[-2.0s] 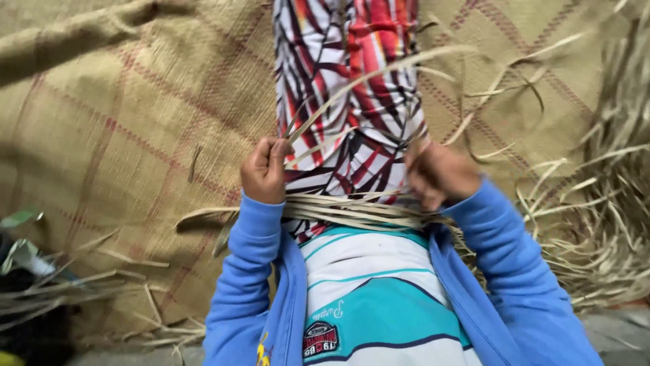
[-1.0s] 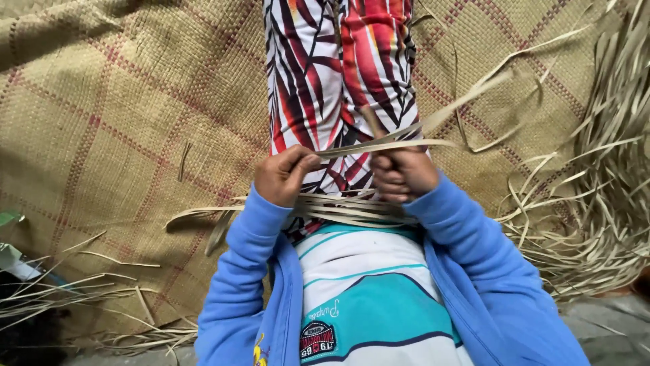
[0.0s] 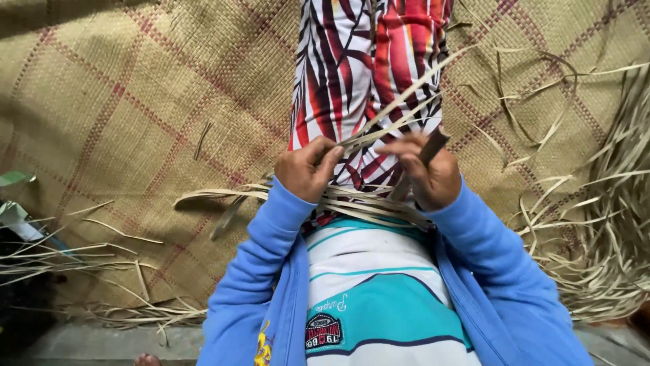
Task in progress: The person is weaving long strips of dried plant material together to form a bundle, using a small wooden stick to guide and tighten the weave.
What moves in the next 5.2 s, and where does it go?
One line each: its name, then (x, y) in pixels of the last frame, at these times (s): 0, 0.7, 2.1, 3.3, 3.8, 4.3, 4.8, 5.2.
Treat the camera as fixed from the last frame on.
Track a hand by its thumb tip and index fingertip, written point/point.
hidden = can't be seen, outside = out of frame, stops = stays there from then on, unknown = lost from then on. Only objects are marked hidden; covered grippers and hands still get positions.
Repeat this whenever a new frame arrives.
small wooden stick: (418, 165) (361, 130) (379, 144) (532, 65) (373, 144) (426, 84) (501, 79) (371, 166)
bunch of long dried leaf strips: (396, 114) (416, 95) (429, 108) (406, 127) (425, 137) (401, 140) (394, 126) (401, 126)
left hand: (339, 149)/(339, 154) (349, 163)/(343, 171) (361, 182)/(349, 191) (349, 167)/(353, 177) (356, 167)/(353, 181) (363, 185)/(358, 203) (344, 173)/(342, 182) (356, 170)/(347, 183)
right hand: (404, 160)/(380, 147) (342, 131)/(359, 147) (371, 139)/(385, 150) (561, 19)/(563, 7) (364, 144)/(364, 162) (416, 79)/(428, 87) (522, 44)/(518, 48) (360, 149)/(362, 173)

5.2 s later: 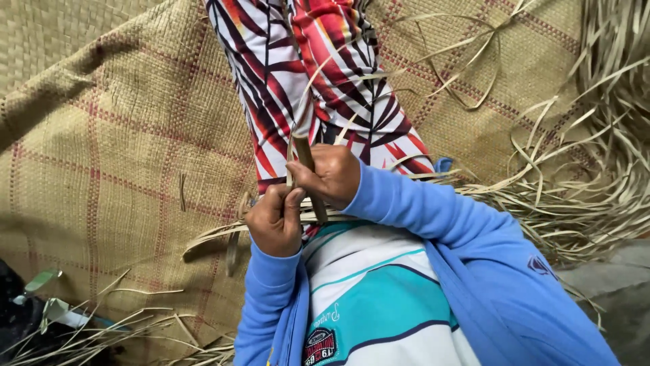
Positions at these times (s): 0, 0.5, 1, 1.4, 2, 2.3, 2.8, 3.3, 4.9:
small wooden stick: (310, 178) (306, 167) (447, 5) (329, 186) (295, 157) (373, 101) (330, 130) (387, 133) hidden
bunch of long dried leaf strips: (325, 127) (319, 111) (336, 128) (339, 121) (352, 144) (313, 148) (319, 165) (331, 152) (321, 166)
left hand: (298, 186)/(299, 199) (312, 194)/(304, 202) (277, 216)/(279, 212) (282, 219)/(279, 224) (248, 223)/(248, 210) (189, 218)/(179, 212) (324, 165)/(322, 162) (321, 160)/(327, 163) (309, 185)/(313, 189)
right hand: (288, 168)/(307, 186) (286, 160)/(309, 172) outside/(439, 14) (339, 161)/(307, 153) (285, 162)/(281, 156) (353, 84)/(373, 106) (323, 128)/(342, 131) (380, 124)/(376, 133) unknown

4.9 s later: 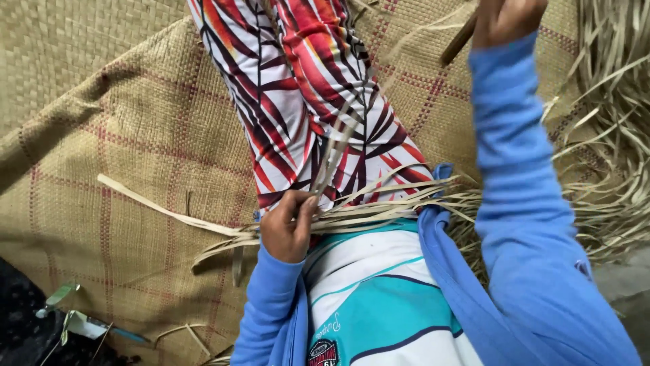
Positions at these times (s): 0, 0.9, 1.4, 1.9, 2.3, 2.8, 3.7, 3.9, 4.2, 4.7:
small wooden stick: hidden (334, 115) (324, 140) (313, 168) (369, 28) (360, 169) (359, 156) (359, 156) (364, 177) (324, 179)
bunch of long dried leaf strips: (325, 178) (338, 185) (344, 195) (325, 195) (342, 199) (329, 187) stops
left hand: (314, 197)/(318, 201) (331, 196)/(330, 211) (333, 211)/(335, 225) (328, 196)/(332, 214) (334, 220)/(336, 228) (325, 193)/(331, 205) (326, 194)/(330, 200) (329, 196)/(332, 198) (329, 194)/(331, 199) (326, 196)/(329, 205)

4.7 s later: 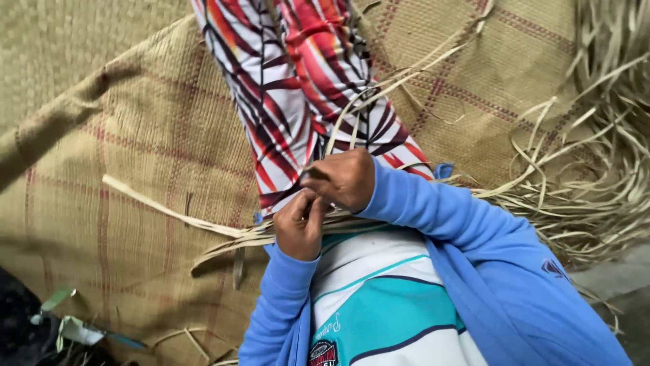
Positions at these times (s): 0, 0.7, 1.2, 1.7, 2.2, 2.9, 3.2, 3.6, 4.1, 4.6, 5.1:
small wooden stick: (319, 176) (382, 4) (331, 165) (349, 78) (412, 48) (380, 176) (332, 178) (332, 145) (422, 66) (308, 173) (397, 24)
bunch of long dried leaf strips: (323, 183) (329, 190) (320, 186) (323, 194) (328, 185) (334, 183) (330, 189) (336, 191) (330, 197) (326, 199) (328, 225)
left hand: (322, 193)/(325, 202) (327, 214)/(325, 223) (323, 202)/(321, 209) (324, 217)/(323, 227) (326, 201)/(327, 213) (332, 193)/(338, 200) (332, 193)/(337, 207) (332, 208)/(333, 217) (319, 216)/(320, 223) (327, 206)/(326, 216) (321, 249)/(326, 250)
right hand: (305, 184)/(324, 187) outside/(377, 12) (321, 173)/(325, 173) (342, 70)/(358, 86) (405, 14)/(400, 43) (364, 196)/(352, 190) (319, 185)/(334, 182) (321, 127)/(334, 136) (437, 25)/(422, 1) (291, 176)/(318, 188) (366, 59)/(377, 74)

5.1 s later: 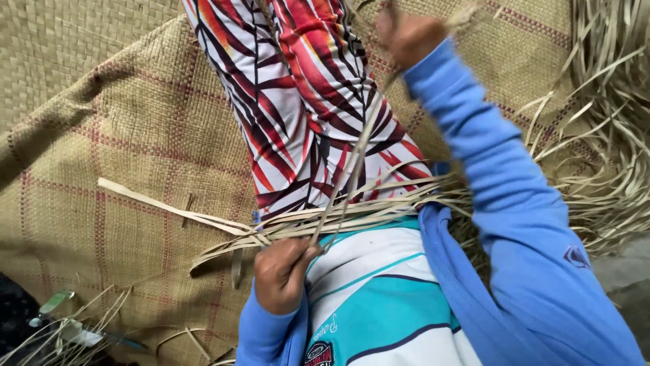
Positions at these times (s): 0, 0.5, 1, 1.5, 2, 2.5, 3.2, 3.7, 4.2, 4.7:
small wooden stick: (393, 25) (407, 122) (355, 181) (337, 169) (345, 159) (435, 108) (324, 169) (352, 153) (436, 93) (325, 178)
bunch of long dried leaf strips: (325, 224) (315, 180) (292, 173) (306, 171) (304, 184) (267, 176) (307, 178) (305, 183) (286, 186) (318, 180)
left hand: (318, 248)/(323, 249) (308, 192)/(317, 200) (290, 181)/(303, 186) (294, 182)/(304, 184) (294, 192)/(300, 194) (265, 189)/(268, 187) (292, 184)/(302, 191) (293, 186)/(304, 196) (279, 194)/(288, 198) (302, 190)/(311, 202)
right hand: (362, 60)/(373, 74) (423, 104)/(395, 129) (346, 170)/(338, 173) (340, 167)/(338, 179) (343, 161)/(360, 181) (441, 96)/(439, 139) (316, 164)/(339, 185) (347, 142)/(368, 175) (440, 77)/(426, 127) (325, 174)/(338, 187)

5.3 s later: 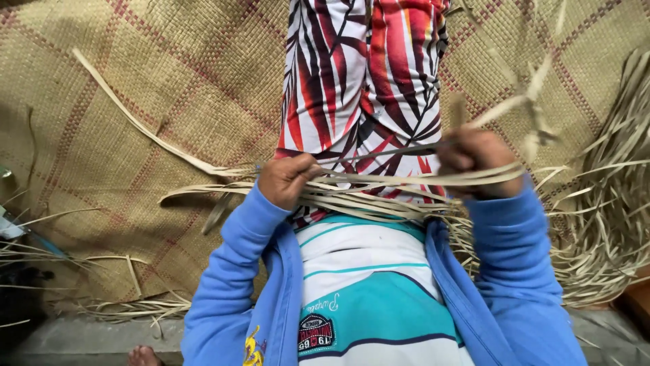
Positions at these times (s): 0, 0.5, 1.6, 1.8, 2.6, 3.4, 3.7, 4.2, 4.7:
small wooden stick: (459, 137) (391, 138) (402, 145) (363, 190) (390, 149) (347, 167) (347, 179) (349, 166) (486, 144)
bunch of long dried leaf strips: (330, 171) (349, 170) (320, 156) (331, 152) (329, 154) (332, 136) (321, 139) (339, 148) (298, 154)
left hand: (317, 168)/(315, 176) (337, 170)/(332, 186) (306, 155)/(311, 166) (322, 153)/(323, 161) (314, 157)/(315, 162) (319, 148)/(326, 159) (305, 140)/(319, 151) (328, 155)/(331, 166) (277, 155)/(278, 161)
right hand: (455, 132)/(462, 152) (386, 169)/(392, 175) (395, 156)/(390, 162) (361, 191)/(360, 199) (387, 143)/(405, 174) (347, 159)/(357, 193) (345, 169)/(356, 202) (342, 153)/(355, 186) (470, 121)/(482, 164)

